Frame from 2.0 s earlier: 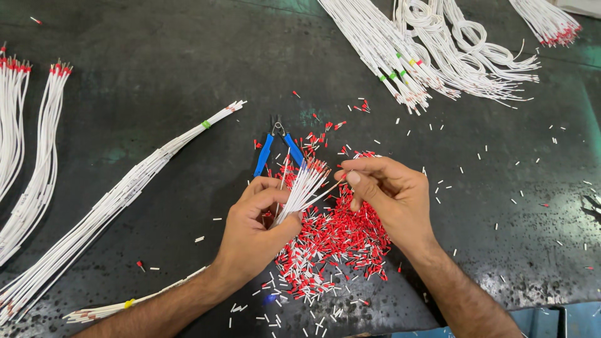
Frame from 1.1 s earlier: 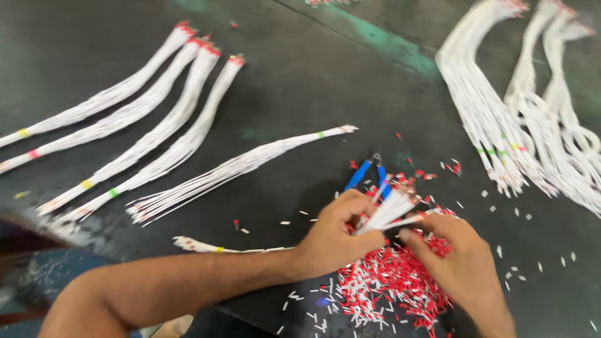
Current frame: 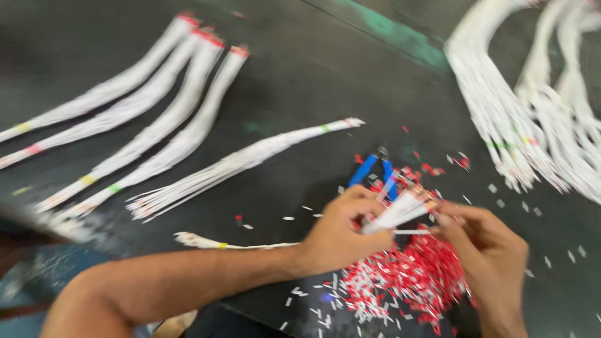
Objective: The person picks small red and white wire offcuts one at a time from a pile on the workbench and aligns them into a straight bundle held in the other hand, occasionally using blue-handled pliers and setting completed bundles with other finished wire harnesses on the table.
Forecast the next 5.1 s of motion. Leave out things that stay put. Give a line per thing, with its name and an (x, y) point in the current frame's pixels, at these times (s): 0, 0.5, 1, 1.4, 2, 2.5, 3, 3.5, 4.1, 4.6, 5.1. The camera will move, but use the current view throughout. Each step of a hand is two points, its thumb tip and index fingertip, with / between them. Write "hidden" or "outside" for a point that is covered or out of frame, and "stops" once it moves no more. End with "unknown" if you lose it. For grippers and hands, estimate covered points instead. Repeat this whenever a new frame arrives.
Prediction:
bundle of white wires: (391, 216) (377, 217) (379, 215) (375, 208) (379, 212) (374, 215) (375, 217) (374, 217) (374, 216) (375, 214) (369, 211)
left hand: (390, 242)/(388, 226) (379, 236)/(379, 229) (378, 236)/(380, 230) (373, 230)/(379, 217) (370, 230)/(375, 235) (369, 237)/(379, 226) (367, 241)/(377, 230) (369, 241)/(377, 229) (368, 239)/(375, 229) (370, 235)/(376, 227) (368, 234)/(373, 226)
right hand: (447, 220)/(444, 208) (440, 230)/(438, 220) (429, 237)/(427, 227) (389, 252)/(401, 228) (405, 243)/(405, 232) (430, 223)/(421, 209) (441, 224)/(435, 214) (443, 226)/(435, 216) (439, 227)/(434, 214) (425, 235)/(419, 227) (399, 243)/(406, 224)

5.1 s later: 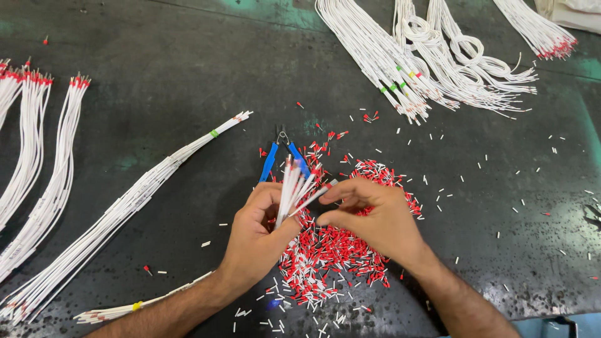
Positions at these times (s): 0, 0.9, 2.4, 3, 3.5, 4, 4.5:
bundle of white wires: (289, 199) (278, 186) (253, 169) (255, 165) (242, 187) (230, 206) (290, 191)
left hand: (296, 221)/(298, 212) (273, 199)/(279, 210) (249, 188)/(253, 190) (249, 181)/(247, 191) unknown
right hand: (325, 218)/(327, 197) (313, 205)/(312, 196) (307, 177)/(301, 160) (307, 173)/(311, 159) unknown

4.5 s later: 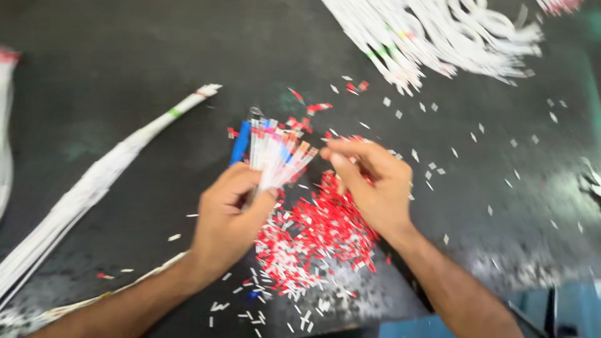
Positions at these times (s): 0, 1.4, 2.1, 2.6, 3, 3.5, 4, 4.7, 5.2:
bundle of white wires: (272, 174) (280, 179) (285, 181) (289, 182) (289, 183) (289, 180) (285, 172) (289, 162) (292, 151)
left hand: (269, 195)/(271, 189) (279, 205)/(284, 192) (288, 200)/(291, 194) (288, 203)/(291, 183) (289, 204)/(289, 190) (288, 202)/(289, 188) (286, 193)/(280, 191) (287, 185)/(287, 183) (293, 174)/(300, 176)
right hand: (337, 159)/(332, 144) (333, 174)/(325, 166) (351, 169)/(347, 158) (346, 167)/(340, 158) (346, 170)/(340, 160) (341, 171)/(334, 164) (358, 199)/(376, 216) (313, 172)/(295, 167) (305, 208)/(295, 187)

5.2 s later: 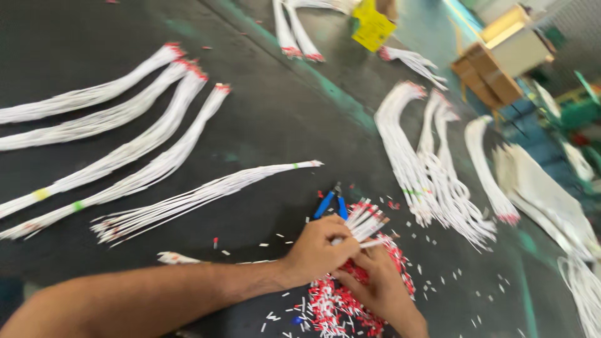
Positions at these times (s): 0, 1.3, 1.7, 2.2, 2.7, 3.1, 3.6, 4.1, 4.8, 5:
bundle of white wires: (357, 228) (343, 231) (328, 236) stops
left hand: (353, 244)/(353, 248) (339, 251)/(339, 245) (327, 256)/(330, 251) (319, 260)/(328, 254) (319, 260)/(327, 254) (319, 259)/(327, 253) (319, 258)/(324, 253) (316, 260)/(318, 253) (321, 258)/(319, 254) (322, 254)/(322, 253)
right hand: (340, 275)/(343, 255) (362, 251)/(363, 236) (379, 248)/(374, 238) (382, 249)/(375, 237) (382, 251)/(375, 239) (382, 253)/(376, 241) (372, 253)/(366, 241) (340, 263)/(353, 231) (353, 268)/(360, 262) (362, 262)/(369, 245)

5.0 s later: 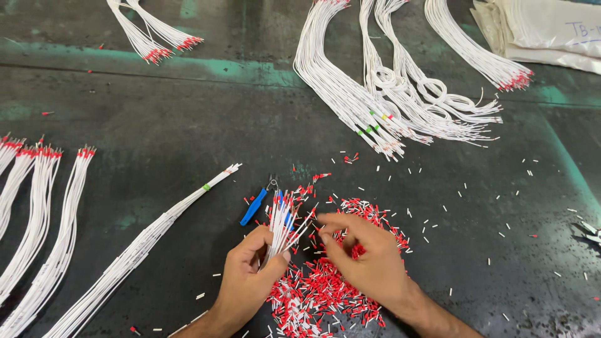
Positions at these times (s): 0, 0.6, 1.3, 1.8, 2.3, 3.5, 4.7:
left hand: (286, 254)/(285, 254) (293, 255)/(291, 257) (293, 256)/(292, 257) (293, 253)/(291, 251) (288, 251)/(289, 232) (294, 256)/(297, 253) (299, 258)/(299, 255)
right hand: (328, 242)/(327, 221) (345, 224)/(336, 216) (343, 227)/(336, 220) (339, 228)/(334, 211) (332, 254)/(314, 240) (324, 249)/(323, 237) (346, 232)/(340, 220)

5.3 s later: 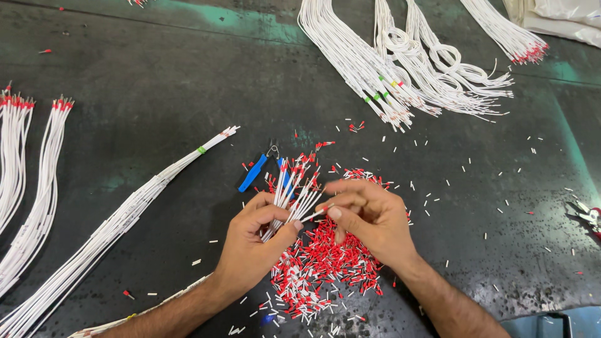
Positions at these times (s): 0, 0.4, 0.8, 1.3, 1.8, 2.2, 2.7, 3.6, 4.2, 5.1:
left hand: (297, 227)/(297, 223) (285, 218)/(286, 195) (287, 223)/(291, 212) (292, 225)/(295, 227) (294, 217)/(293, 216) (295, 218)/(293, 215) (294, 218)/(293, 216) (290, 223)/(296, 219) (289, 225)/(295, 214) (295, 233)/(295, 224)
right hand: (334, 210)/(329, 193) (320, 228)/(312, 214) (313, 232)/(310, 217) (318, 225)/(320, 212) (342, 197)/(338, 178) (347, 196)/(340, 185) (340, 204)/(332, 190) (301, 271)/(295, 249) (328, 207)/(328, 192) (348, 188)/(341, 176)

